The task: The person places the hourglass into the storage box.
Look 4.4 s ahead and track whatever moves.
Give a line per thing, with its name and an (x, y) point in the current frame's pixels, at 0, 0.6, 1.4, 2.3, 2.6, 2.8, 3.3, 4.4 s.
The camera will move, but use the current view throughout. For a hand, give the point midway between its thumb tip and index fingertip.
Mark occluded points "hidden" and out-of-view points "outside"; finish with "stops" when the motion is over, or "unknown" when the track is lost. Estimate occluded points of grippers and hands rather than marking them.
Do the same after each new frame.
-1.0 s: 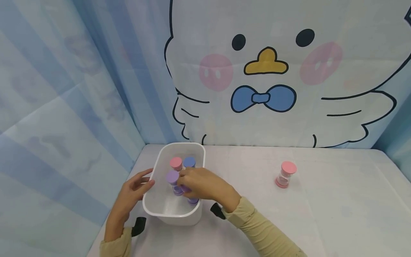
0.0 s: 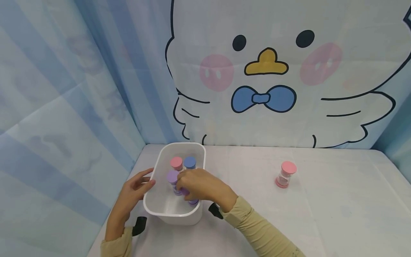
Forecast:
right hand: (187, 195) (187, 197) (191, 189) (219, 176) (231, 173) (238, 171) (253, 168) (278, 169)

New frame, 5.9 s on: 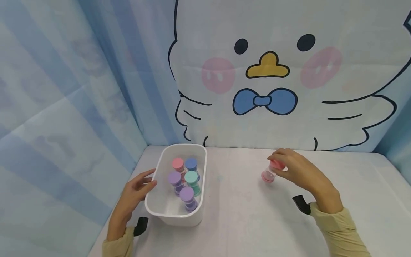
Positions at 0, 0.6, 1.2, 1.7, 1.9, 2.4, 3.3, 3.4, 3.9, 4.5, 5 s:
pink hourglass: (272, 171) (258, 166) (242, 165) (233, 166) (228, 165) (220, 165) (204, 165) (202, 166) (191, 168) (180, 174) (175, 179)
right hand: (271, 166) (259, 162) (244, 161) (234, 162) (230, 162) (222, 162) (205, 163) (202, 162) (191, 164) (178, 170) (172, 173)

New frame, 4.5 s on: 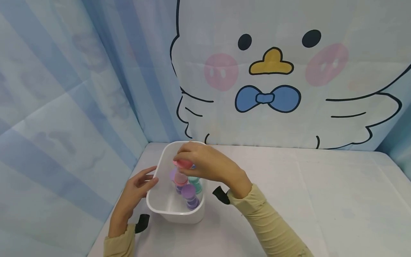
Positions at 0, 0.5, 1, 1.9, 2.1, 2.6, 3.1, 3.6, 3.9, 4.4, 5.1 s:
pink hourglass: (182, 172) (178, 177) (173, 180) (173, 191) (174, 193) stops
right hand: (180, 168) (173, 171) (168, 174) (167, 184) (168, 186) (171, 193) (172, 196) (174, 197) (172, 196) (170, 195) (175, 187)

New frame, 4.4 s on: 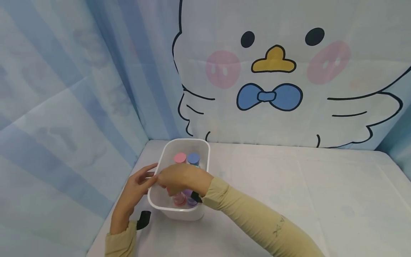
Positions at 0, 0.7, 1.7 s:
left hand: (160, 169) (157, 166) (183, 157)
right hand: (171, 192) (176, 184) (225, 159)

